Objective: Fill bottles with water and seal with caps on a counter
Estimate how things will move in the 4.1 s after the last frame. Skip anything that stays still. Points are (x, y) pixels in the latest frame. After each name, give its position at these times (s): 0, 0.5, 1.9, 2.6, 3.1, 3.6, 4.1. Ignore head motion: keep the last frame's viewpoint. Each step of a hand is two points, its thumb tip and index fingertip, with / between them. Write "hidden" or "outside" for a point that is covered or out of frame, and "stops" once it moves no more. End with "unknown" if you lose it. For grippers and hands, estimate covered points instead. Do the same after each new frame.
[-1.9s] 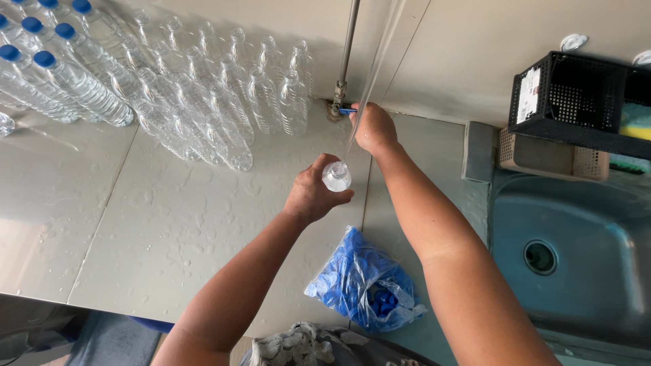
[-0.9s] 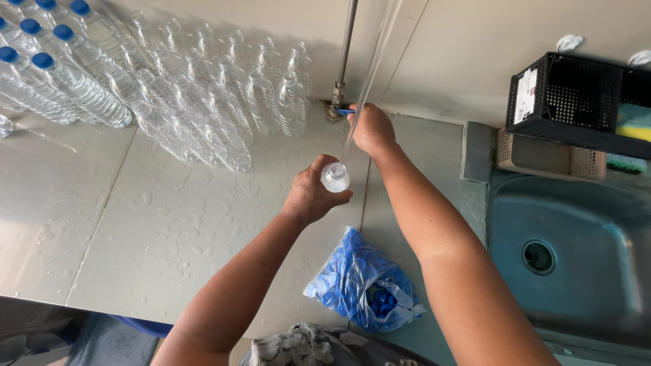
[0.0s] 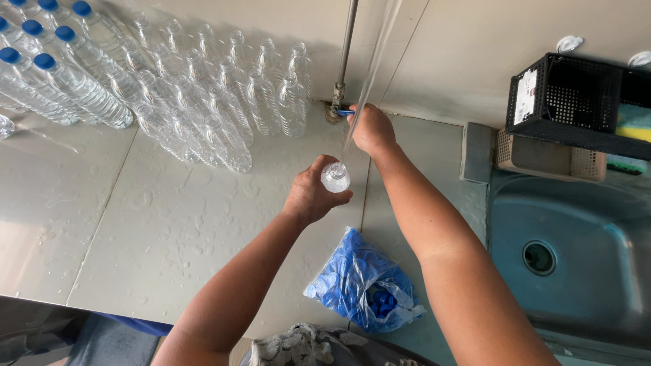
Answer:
right hand: (351, 115)/(352, 110) (350, 116)/(352, 110) (352, 117)/(350, 108) (351, 121)/(348, 108) (351, 128)/(351, 112) (350, 130)/(353, 114) (350, 122)/(351, 112)

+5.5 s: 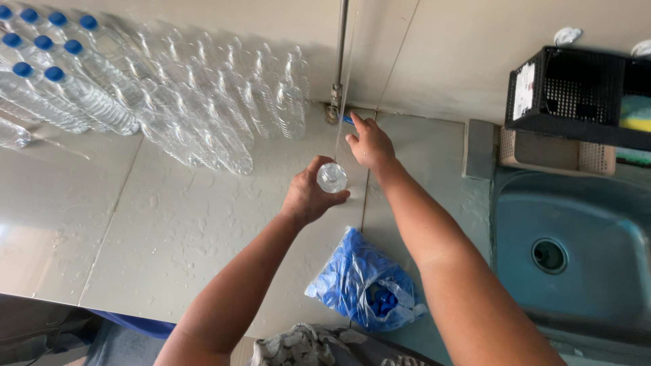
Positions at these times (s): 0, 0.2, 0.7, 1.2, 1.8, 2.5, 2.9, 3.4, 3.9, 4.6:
clear plastic bottle: (332, 178) (332, 178) (330, 184) (330, 184) (330, 184) (336, 183) (337, 182) (330, 181) (297, 238) (305, 218)
blue bottle cap: hidden hidden hidden (390, 295) (334, 259) (330, 174) (331, 175) hidden hidden hidden
left hand: (348, 197)/(333, 165) (347, 196)/(335, 166) (328, 212)/(311, 173) (289, 270)/(286, 249) (330, 250)/(341, 265) (349, 199)/(340, 164) (351, 197)/(343, 165) (353, 195)/(339, 162) (282, 212)/(302, 225) (276, 217)/(273, 215)
right hand: (350, 135)/(354, 114) (362, 152)/(371, 124) (385, 313)/(385, 306) (387, 296)/(389, 297) (324, 266)/(331, 246) (340, 184)/(333, 172) (337, 179)/(337, 173) (324, 158)/(346, 167) (282, 231)/(323, 233) (332, 186)/(346, 205)

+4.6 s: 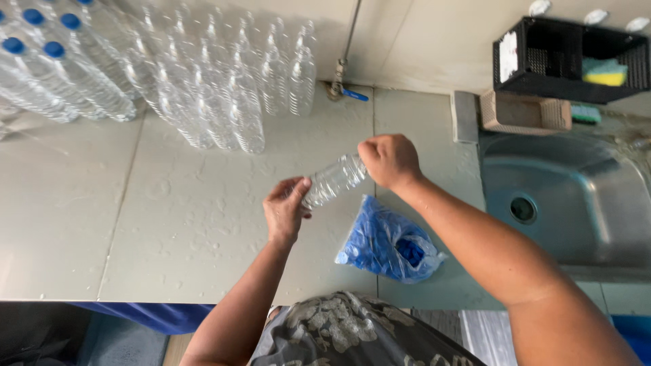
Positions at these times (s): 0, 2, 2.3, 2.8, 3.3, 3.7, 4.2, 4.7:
clear plastic bottle: (245, 125) (245, 125) (245, 125) (271, 128) (350, 145) (354, 145) stops
left hand: (312, 179)/(303, 181) (115, 146)/(92, 154) (232, 163)/(208, 137) (293, 126)/(271, 110) (370, 138)/(356, 118) (372, 135)/(364, 126) stops
right hand: (364, 145)/(375, 162) (420, 241)/(424, 236) (450, 254)/(453, 251) (394, 152)/(396, 148) (358, 97)/(360, 101) (360, 93)/(359, 96) (359, 88)/(355, 89) (360, 92)/(346, 88)

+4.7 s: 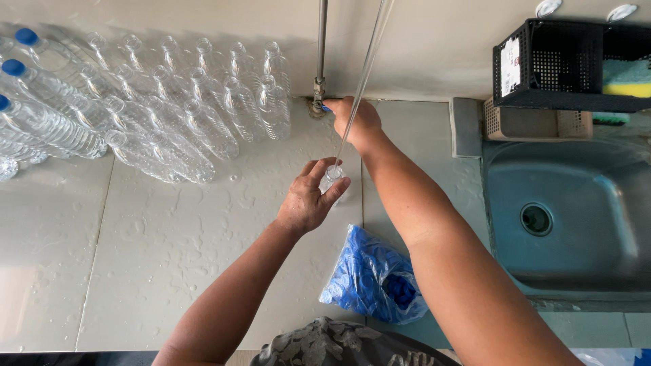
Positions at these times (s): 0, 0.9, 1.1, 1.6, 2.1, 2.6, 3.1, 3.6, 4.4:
left hand: (346, 178)/(338, 161) (346, 179)/(337, 162) (346, 179)/(337, 161) (347, 194)/(335, 162) stops

